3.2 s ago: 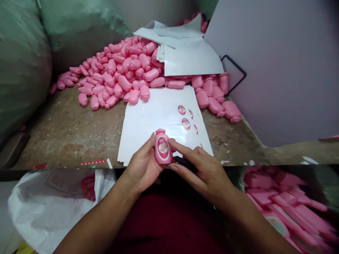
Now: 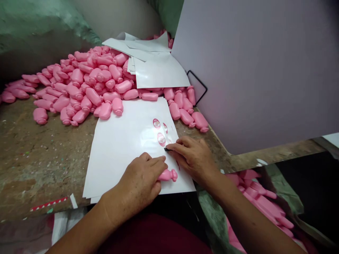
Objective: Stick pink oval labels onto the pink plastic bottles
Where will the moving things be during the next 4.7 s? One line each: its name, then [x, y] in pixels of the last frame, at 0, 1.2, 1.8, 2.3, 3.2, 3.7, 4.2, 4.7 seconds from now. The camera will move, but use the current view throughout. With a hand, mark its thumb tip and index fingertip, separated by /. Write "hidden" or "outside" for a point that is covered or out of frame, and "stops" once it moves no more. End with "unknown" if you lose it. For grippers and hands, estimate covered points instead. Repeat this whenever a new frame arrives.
pink plastic bottle: [166, 175] [163, 177] [128, 169] [132, 192] [130, 183] [129, 185] [129, 184] [132, 176]
black utility knife: [168, 150] [169, 149] [173, 148] [180, 158] [158, 167] [156, 166] [155, 165] [154, 165]
pink oval label: [162, 140] [162, 140] [155, 135] [160, 169] [142, 179] [143, 178] [142, 177] [143, 175]
left hand: [155, 181]/[169, 175] [151, 181]/[163, 177] [143, 172]/[147, 154] [145, 190]/[146, 168] [128, 161]/[136, 154] [120, 158]/[138, 154] [121, 158]/[139, 153] [138, 165]/[140, 151]
right hand: [171, 150]/[166, 149] [171, 150]/[163, 146] [179, 153]/[164, 147] [159, 158]/[164, 161] [142, 170]/[145, 151] [142, 168]/[144, 150] [142, 167]/[144, 149] [143, 165]/[142, 149]

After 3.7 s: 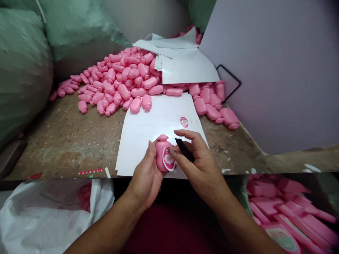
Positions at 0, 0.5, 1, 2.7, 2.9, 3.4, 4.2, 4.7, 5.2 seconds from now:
black utility knife: [184, 149] [183, 148] [181, 148] [200, 129] [196, 129] [198, 127] [198, 129] [198, 130] [218, 103]
pink oval label: [184, 121] [184, 121] [184, 121] [184, 121] [184, 121] [184, 121] [184, 121] [184, 121] [203, 104]
left hand: [150, 139]/[167, 137] [152, 139]/[167, 136] [168, 145]/[168, 136] unknown
right hand: [170, 149]/[172, 135] [170, 148]/[172, 134] [171, 147]/[170, 133] [195, 128]/[191, 128] [193, 128]/[190, 128] [195, 127]/[188, 125] [193, 129]/[190, 130] [193, 128]/[190, 130] [211, 107]/[203, 104]

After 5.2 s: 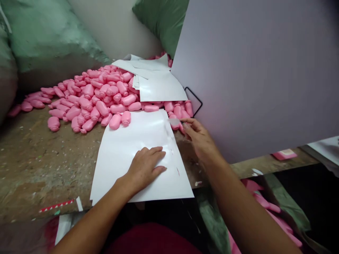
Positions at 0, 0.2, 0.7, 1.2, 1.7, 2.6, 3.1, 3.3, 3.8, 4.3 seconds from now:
pink plastic bottle: [115, 121] [115, 121] [115, 121] [113, 121] [123, 175] [121, 174] [121, 179] [116, 176] [127, 178] [128, 178]
black utility knife: [185, 123] [168, 145] [184, 156] [171, 161] [154, 169] [157, 168] [161, 165] [163, 171] [155, 174] [149, 175]
pink oval label: [174, 123] [157, 139] [168, 164] [158, 170] [146, 181] [145, 180] [141, 180] [140, 185] [138, 181] [134, 184]
left hand: [164, 167]/[165, 155] [158, 152]/[156, 141] [144, 173]/[139, 154] [118, 119]/[115, 118] [131, 173]/[129, 161] [136, 177]/[126, 157] [137, 184]/[125, 164] [133, 182]/[121, 161] [124, 166]/[129, 157] [111, 163]/[131, 159]
right hand: [180, 127]/[174, 123] [171, 146]/[162, 141] [164, 154]/[165, 161] [156, 164]/[159, 169] [141, 177]/[145, 158] [145, 172]/[148, 157] [148, 169]/[148, 161] [147, 174]/[149, 172] [141, 177]/[144, 182] [133, 181]/[138, 181]

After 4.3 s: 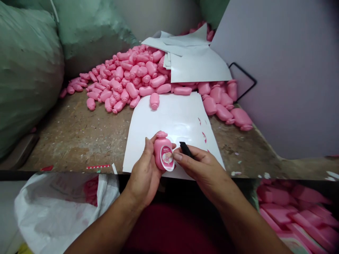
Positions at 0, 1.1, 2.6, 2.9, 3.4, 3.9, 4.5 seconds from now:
left hand: [146, 135]/[165, 134] [147, 136]/[163, 132] [153, 138]/[163, 134] [165, 143]/[162, 135] [157, 139]/[163, 136] [151, 138]/[163, 134] [155, 139]/[163, 135]

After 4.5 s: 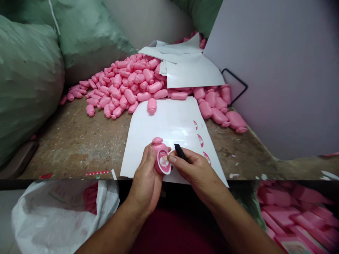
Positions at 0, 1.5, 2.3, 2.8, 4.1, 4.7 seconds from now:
black utility knife: [181, 152] [179, 153] [185, 154] [196, 150] [181, 150] [173, 160]
pink oval label: [164, 162] [164, 162] [161, 155] [164, 156] hidden hidden
left hand: [153, 144]/[161, 140] [166, 147]/[161, 141] [167, 148]/[161, 137] [181, 166]/[165, 139] [112, 126]/[112, 119] [121, 116]/[114, 112]
right hand: [167, 155]/[166, 159] [164, 155]/[166, 161] [171, 154]/[163, 154] [175, 152]/[175, 144] [171, 149]/[171, 146] [169, 161]/[166, 157]

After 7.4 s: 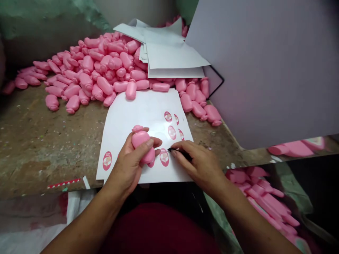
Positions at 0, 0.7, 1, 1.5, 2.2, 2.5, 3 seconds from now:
pink plastic bottle: [143, 145] [147, 145] [144, 144] [144, 144] [153, 163] [153, 162] [155, 158]
black utility knife: [179, 151] [178, 152] [181, 152] [183, 154] [187, 156] stops
pink oval label: [164, 157] [164, 157] [164, 157] [172, 153] [157, 165] stops
left hand: [155, 137]/[146, 130] [160, 138]/[151, 131] [151, 136]/[145, 131] [153, 136]/[147, 131] [144, 136]/[162, 141] [145, 136]/[162, 140] [163, 154]/[163, 142]
right hand: [175, 151]/[171, 151] [173, 150]/[172, 152] [175, 150]/[173, 151] [173, 146]/[181, 152] [162, 153]/[167, 160] [160, 154]/[166, 161] [164, 152]/[167, 159]

